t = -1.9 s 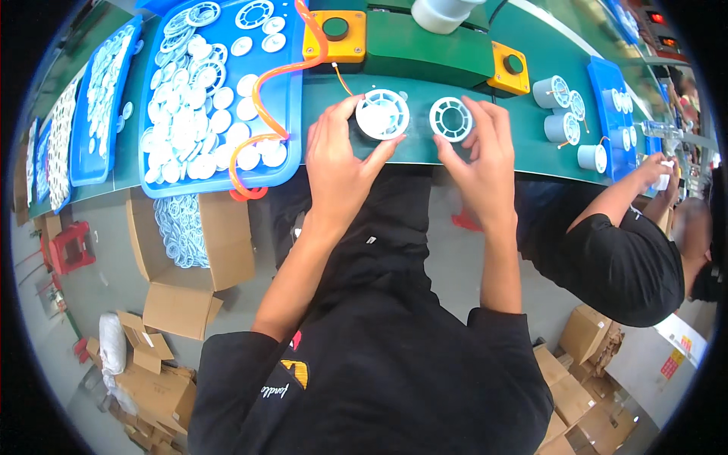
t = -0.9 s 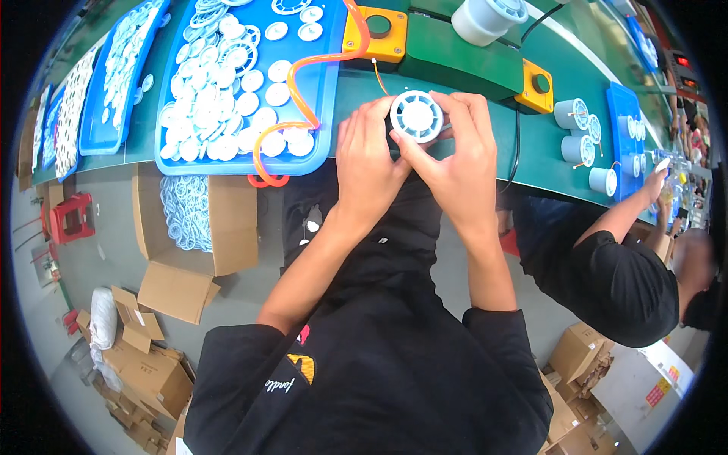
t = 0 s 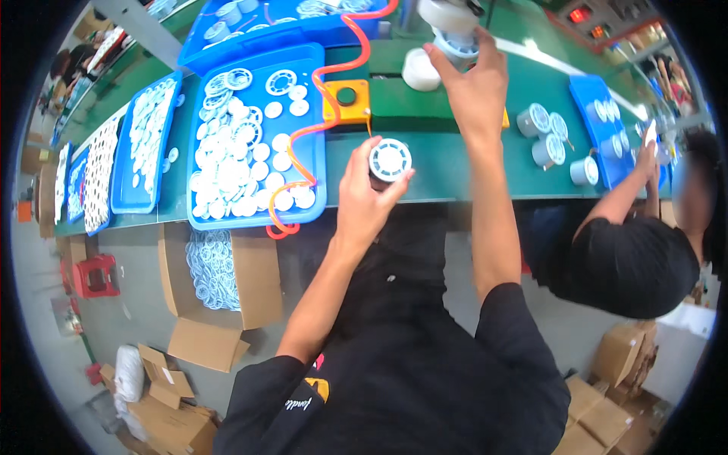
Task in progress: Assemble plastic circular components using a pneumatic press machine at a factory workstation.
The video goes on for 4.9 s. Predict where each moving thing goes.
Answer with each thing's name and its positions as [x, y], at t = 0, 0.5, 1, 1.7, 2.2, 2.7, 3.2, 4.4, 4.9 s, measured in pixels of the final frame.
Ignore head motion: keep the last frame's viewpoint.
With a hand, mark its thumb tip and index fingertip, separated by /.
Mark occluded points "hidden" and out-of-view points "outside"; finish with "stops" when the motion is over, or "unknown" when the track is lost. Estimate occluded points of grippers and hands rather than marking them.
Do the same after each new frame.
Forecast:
pale blue cylindrical housing with wire: [388, 164] [412, 48] [422, 49] stops
pale blue spoked ring: [390, 159] [415, 44] [425, 44] stops
pale blue cylindrical housing with wire: [456, 48] [573, 178] [572, 161] [573, 145] stops
pale blue cylindrical housing with wire: [548, 150] [548, 150] [548, 150] [548, 150] [548, 150] [548, 150] [542, 147] [390, 174] [400, 174]
left hand: [410, 174]/[379, 141] [434, 57]/[395, 26] [443, 58]/[408, 31] [436, 68]/[401, 35] [394, 136]/[360, 87] [360, 150]/[349, 116] [409, 199]/[411, 170] [399, 194]/[374, 150] [410, 193]/[382, 151]
right hand: [425, 54]/[465, 33] [559, 168]/[584, 175] [558, 164]/[594, 171] [429, 25]/[415, 31] [475, 72]/[481, 69] [476, 110]/[481, 105] [529, 145]/[558, 146] [373, 130]/[383, 129] [279, 181]/[272, 168]

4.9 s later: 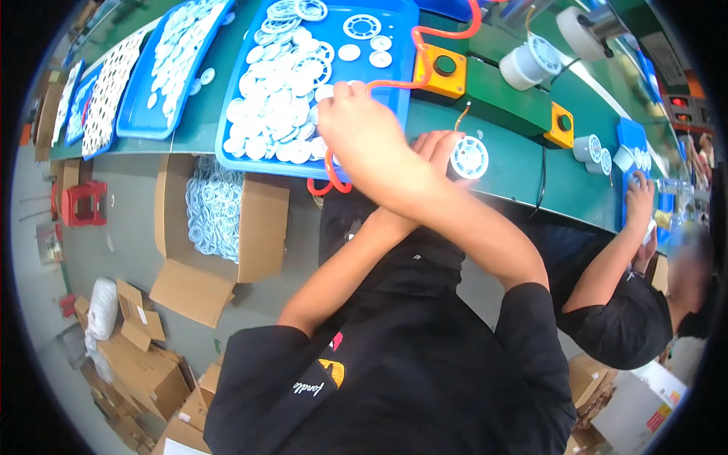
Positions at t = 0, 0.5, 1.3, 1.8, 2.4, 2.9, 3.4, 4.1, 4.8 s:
pale blue cylindrical housing with wire: [537, 59] [537, 59] [537, 59] [537, 59] [537, 59] [537, 59] [537, 59] [537, 59] [554, 93]
pale blue spoked ring: [545, 55] [545, 55] [545, 55] [545, 55] [545, 55] [545, 55] [545, 55] [545, 55] [560, 94]
pale blue cylindrical housing with wire: [466, 159] [462, 155] [461, 156] [460, 156] [460, 157] [459, 155] [464, 154] [466, 154] [455, 149]
pale blue spoked ring: [362, 26] [362, 26] [362, 26] [324, 24] [507, 158] [509, 157] [465, 151] [464, 151] [452, 145]
left hand: [469, 180]/[458, 132] [465, 179]/[453, 132] [451, 180]/[446, 139] [458, 177]/[451, 139] [465, 177]/[450, 137] [466, 173]/[445, 136] [462, 170]/[447, 136] [478, 174]/[458, 129] [467, 166]/[448, 125]
right hand: [338, 131]/[334, 114] [320, 121]/[315, 104] [414, 83]/[410, 65] [331, 14]/[324, 6] [503, 173]/[506, 186] [496, 172]/[520, 143] [447, 164]/[482, 135] [458, 162]/[487, 136] [527, 91]/[558, 85]

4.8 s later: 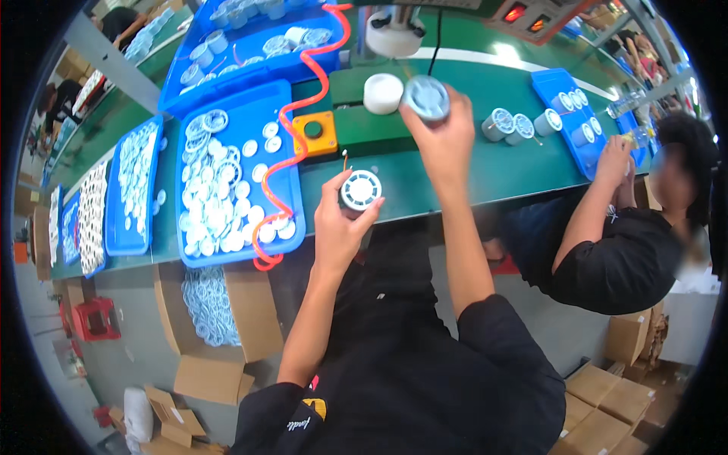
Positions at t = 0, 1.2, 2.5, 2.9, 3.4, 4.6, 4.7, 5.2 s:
pale blue cylindrical housing with wire: [425, 99] [551, 149] [551, 149] [551, 149] [551, 149] hidden hidden hidden
pale blue spoked ring: [428, 97] [557, 146] [557, 146] [557, 146] [557, 146] hidden hidden hidden
pale blue cylindrical housing with wire: [359, 192] [384, 78] [384, 87] [384, 87] [391, 72] hidden hidden [542, 152]
pale blue spoked ring: [361, 189] [387, 72] hidden hidden [392, 64] hidden hidden hidden
small white disc: [361, 189] [385, 73] hidden hidden hidden hidden hidden hidden
pale blue cylindrical housing with wire: [497, 124] [497, 124] [497, 124] [497, 124] [497, 124] [511, 128] [509, 125] [439, 182]
left hand: [379, 202]/[350, 173] [406, 87]/[374, 62] [374, 167]/[343, 139] [400, 190]/[389, 194] [395, 195]/[386, 199] [410, 202]/[400, 202] [408, 201]/[397, 201] [425, 215]/[405, 155]
right hand: [404, 110]/[434, 88] [393, 53]/[384, 58] [456, 120]/[459, 116] [398, 107]/[420, 86] [367, 80]/[405, 63] [502, 127]/[525, 114] [494, 127]/[517, 110] [423, 198]/[445, 164]

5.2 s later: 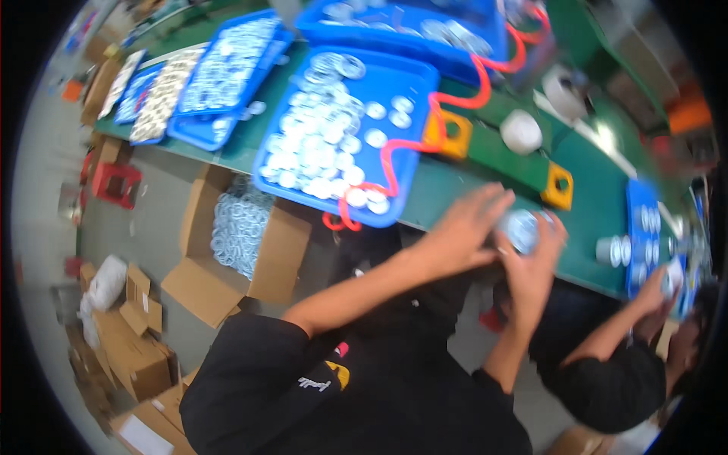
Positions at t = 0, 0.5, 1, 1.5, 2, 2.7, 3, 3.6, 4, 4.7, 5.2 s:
pale blue cylindrical housing with wire: [520, 231] [458, 214] [454, 213] [454, 215] [455, 215] [460, 222] [468, 220] [465, 224] [456, 214] [465, 218] [467, 219]
pale blue spoked ring: hidden [345, 68] [345, 68] [345, 68] [345, 68] [345, 68] [345, 68] [345, 68] [345, 68] [347, 67] [357, 60]
left hand: [494, 253]/[508, 194] [467, 240]/[462, 183] [461, 236]/[449, 192] [457, 237]/[449, 200] [457, 237]/[452, 193] [462, 244]/[466, 201] [466, 232]/[464, 200] [461, 239]/[460, 203] [457, 234]/[456, 195] [467, 239]/[466, 191] [466, 240]/[467, 199]
right hand: [501, 237]/[532, 217] [509, 226]/[521, 194] [505, 204]/[509, 190] [460, 224]/[456, 201] [460, 234]/[457, 219] [481, 179]/[488, 173] [367, 162]/[358, 148] [348, 156]/[346, 143] [468, 209]/[465, 202] [354, 79]/[358, 64] [354, 80]/[366, 66]

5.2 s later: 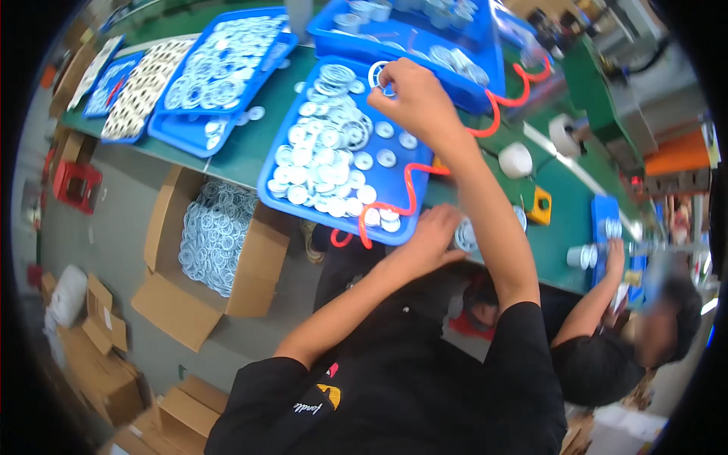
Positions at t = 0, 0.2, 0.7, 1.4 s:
pale blue cylindrical housing with wire: [466, 234] [455, 226] stops
pale blue spoked ring: [382, 77] [503, 188] [485, 239] [489, 245]
right hand: [372, 96]/[383, 83] [491, 208]/[504, 199] [473, 253]/[485, 243] [472, 258]/[498, 236]

